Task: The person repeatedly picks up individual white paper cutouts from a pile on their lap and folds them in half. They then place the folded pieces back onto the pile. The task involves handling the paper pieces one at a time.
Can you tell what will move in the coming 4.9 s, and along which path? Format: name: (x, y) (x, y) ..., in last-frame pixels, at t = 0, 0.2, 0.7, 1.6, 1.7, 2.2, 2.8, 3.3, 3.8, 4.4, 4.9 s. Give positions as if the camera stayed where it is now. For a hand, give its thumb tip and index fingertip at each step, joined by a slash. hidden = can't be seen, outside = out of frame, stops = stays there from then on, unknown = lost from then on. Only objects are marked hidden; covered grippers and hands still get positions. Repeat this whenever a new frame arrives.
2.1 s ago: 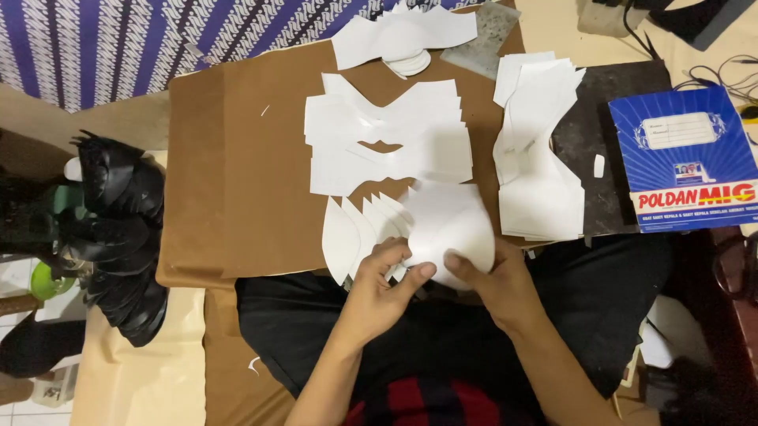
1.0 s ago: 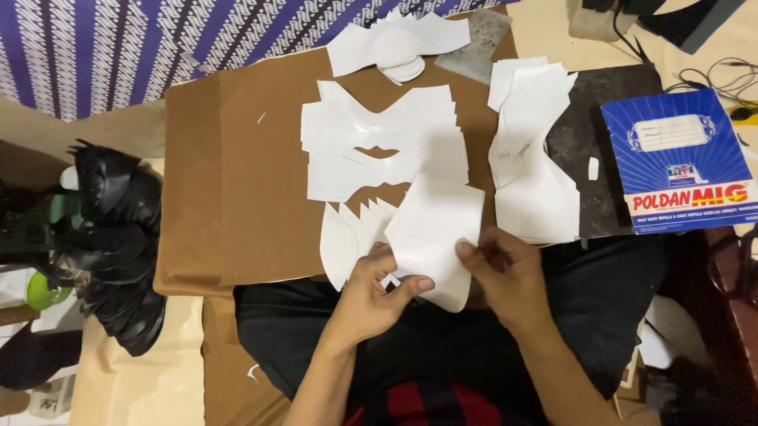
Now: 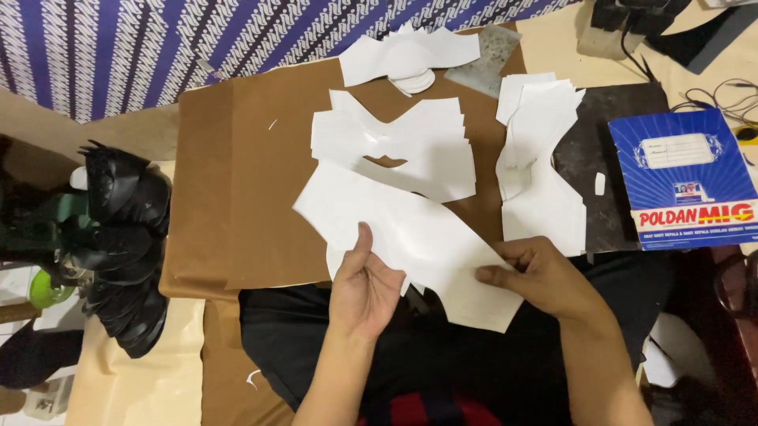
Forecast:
white joined paper cutout: (409, 240) (429, 262) (445, 179) (408, 38) (406, 41) (406, 54) stops
white leaf-shaped paper cutout: hidden hidden hidden (434, 237) (434, 237) (434, 237) (430, 243) (478, 214) (439, 243) (463, 245) (468, 238)
left hand: (364, 231)/(382, 221) (388, 233)/(377, 267) (387, 215)/(460, 243) (340, 46)/(346, 56) (349, 67)/(349, 68) (339, 223)/(338, 216) (417, 268)/(415, 245) (389, 232)/(385, 223) (442, 236)/(447, 236) (389, 186)/(390, 171) (382, 190)/(398, 171)
right hand: (470, 275)/(461, 260) (478, 316)/(447, 255) (514, 168)/(494, 147) (447, 32)/(445, 38) (455, 55)/(455, 58) (428, 207)/(429, 197) (434, 249)/(455, 221) (470, 224)/(493, 209) (422, 267)/(456, 214) (442, 237)/(460, 231) (459, 230)/(463, 223)

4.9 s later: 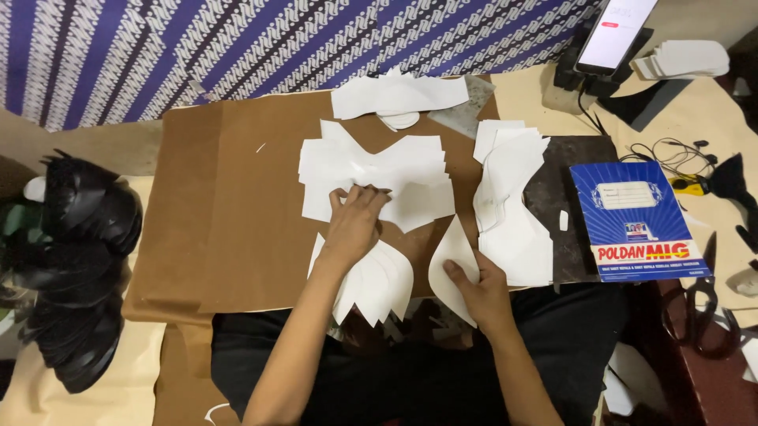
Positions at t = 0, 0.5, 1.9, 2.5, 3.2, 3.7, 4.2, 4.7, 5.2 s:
white leaf-shaped paper cutout: (455, 267) (441, 284) (473, 313) (471, 318) (470, 327) (460, 341) (452, 346) (446, 344) (440, 341)
white wing-shaped paper cutout: (384, 206) (417, 257) (415, 297) (421, 299) (424, 303) stops
left hand: (372, 219)/(388, 202) (405, 249)/(429, 248) (410, 315)/(413, 323) (414, 323)/(421, 304) (425, 334)/(384, 340) (426, 340)/(383, 340) (424, 344)/(378, 346) (425, 348)/(411, 342) (429, 345)/(430, 324)
right hand: (447, 260)/(450, 254) (429, 286)/(429, 280) (453, 325)/(462, 305) (451, 330)/(461, 306) (445, 340)/(453, 319) (440, 341)/(440, 338) (445, 341)/(443, 350) (440, 349)/(438, 345) (447, 341)/(465, 361)

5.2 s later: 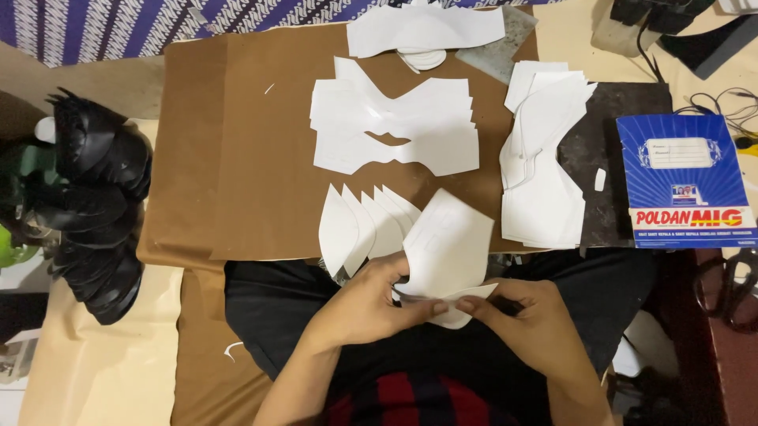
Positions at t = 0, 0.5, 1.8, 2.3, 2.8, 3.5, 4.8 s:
white leaf-shaped paper cutout: (457, 302) (452, 303) (464, 314) (479, 287) (474, 266) (463, 252) (455, 239)
white wing-shaped paper cutout: (444, 265) (447, 261) (462, 255) (451, 245) (439, 236) (430, 234) (428, 238)
left hand: (446, 306)/(448, 284) (453, 299)/(452, 291) (451, 297)/(429, 297) (443, 271)/(433, 295) (440, 255)/(432, 281) (434, 251)/(434, 263) (424, 254)/(418, 252)
right hand: (464, 301)/(481, 322) (463, 303)/(466, 314) (503, 247)/(515, 220) (464, 236)/(463, 228) (452, 264)/(457, 229) (462, 273)/(474, 232) (456, 272)/(472, 282)

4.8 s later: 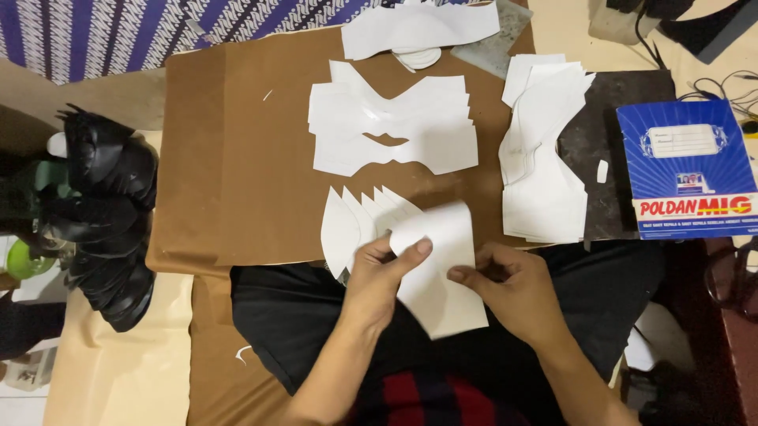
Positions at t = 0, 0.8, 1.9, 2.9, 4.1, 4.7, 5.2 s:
white leaf-shaped paper cutout: (450, 237) (466, 262) (455, 288) (465, 253) (454, 292) (447, 174) (417, 35)
white wing-shaped paper cutout: (424, 237) (454, 238) (447, 248) (437, 261) (432, 274) (444, 146) (417, 5)
left hand: (420, 252)/(415, 250) (441, 281)/(430, 268) (435, 292)/(427, 289) (460, 283)/(448, 287) (412, 300)/(383, 296) (395, 155)/(392, 170) (355, 13)/(360, 32)
right hand: (452, 269)/(469, 279) (446, 275)/(451, 260) (470, 262)/(481, 271) (450, 239)/(488, 174) (484, 234)/(454, 236) (510, 148)/(485, 148) (465, 1)/(470, 13)

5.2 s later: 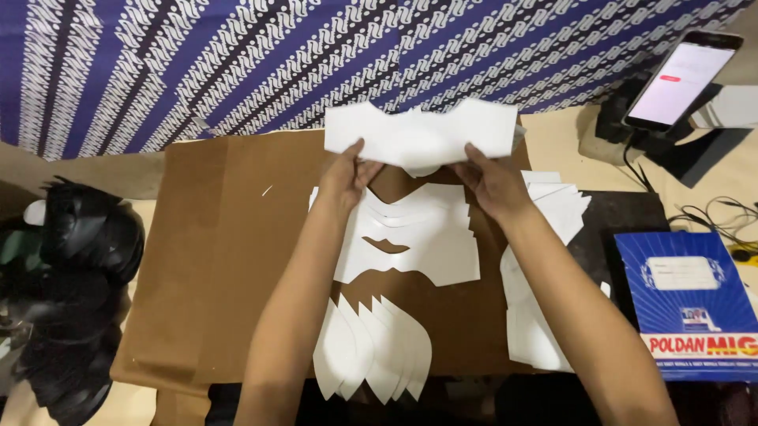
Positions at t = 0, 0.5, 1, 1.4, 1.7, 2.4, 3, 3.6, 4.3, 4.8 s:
white wing-shaped paper cutout: (400, 260) (400, 260) (394, 269) (400, 288) (414, 354) (395, 376) (240, 394) (333, 410) (372, 383) (389, 400)
white leaf-shaped paper cutout: (409, 347) (409, 347) (409, 347) (409, 347) (409, 347) (409, 347) (409, 347) (404, 357) (463, 366) (494, 398)
left hand: (362, 133)/(365, 145) (393, 258)/(397, 242) (392, 284)/(388, 256) (329, 287)/(385, 284) (407, 335)/(422, 324) (390, 369)/(402, 335) (224, 394)/(209, 356) (308, 388)/(313, 348) (359, 385)/(367, 354) (389, 401)/(397, 375)
right hand: (469, 136)/(471, 141) (438, 226)/(439, 220) (397, 282)/(391, 255) (388, 315)/(390, 247) (401, 393)/(426, 312) (522, 220)/(562, 205) (341, 371)/(362, 324) (401, 354)/(421, 327) (487, 336)/(456, 315) (502, 364)/(485, 339)

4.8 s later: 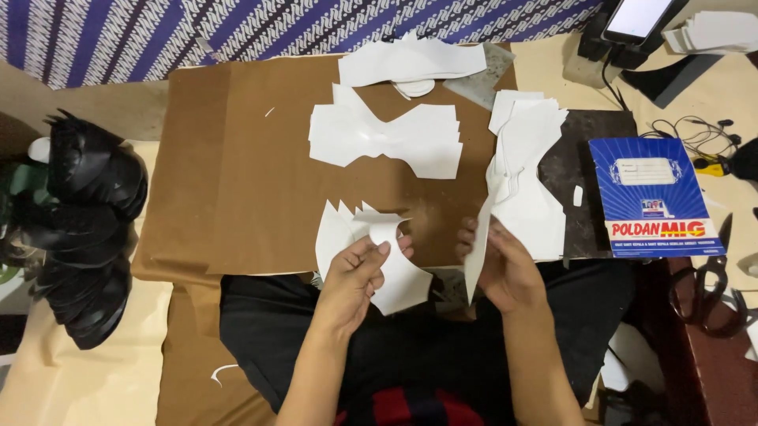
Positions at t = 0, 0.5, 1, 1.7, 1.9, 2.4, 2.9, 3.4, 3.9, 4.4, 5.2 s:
white wing-shaped paper cutout: (388, 254) (420, 268) (437, 275) (441, 277) (441, 277) (438, 281) stops
white leaf-shaped paper cutout: (478, 248) (489, 279) (493, 289) (489, 291) (488, 293) (487, 295) (474, 314) (466, 312) (455, 311) (450, 310) (447, 317)
left hand: (389, 244)/(396, 232) (418, 260)/(436, 259) (429, 295)/(434, 312) (432, 301)/(455, 301) (431, 302)/(456, 291) (443, 310)/(451, 296) (431, 320)/(436, 306) (440, 327)/(422, 315) (436, 320)/(417, 315) (445, 327)/(443, 301) (444, 315)/(419, 325)
right hand: (487, 228)/(473, 213) (488, 279)/(486, 258) (476, 304)/(486, 279) (470, 305)/(481, 280) (468, 304)/(482, 281) (466, 316)/(478, 292) (459, 327)/(454, 317) (457, 327)/(452, 319) (450, 328)/(446, 316) (452, 325)/(448, 318) (453, 329)/(462, 337)

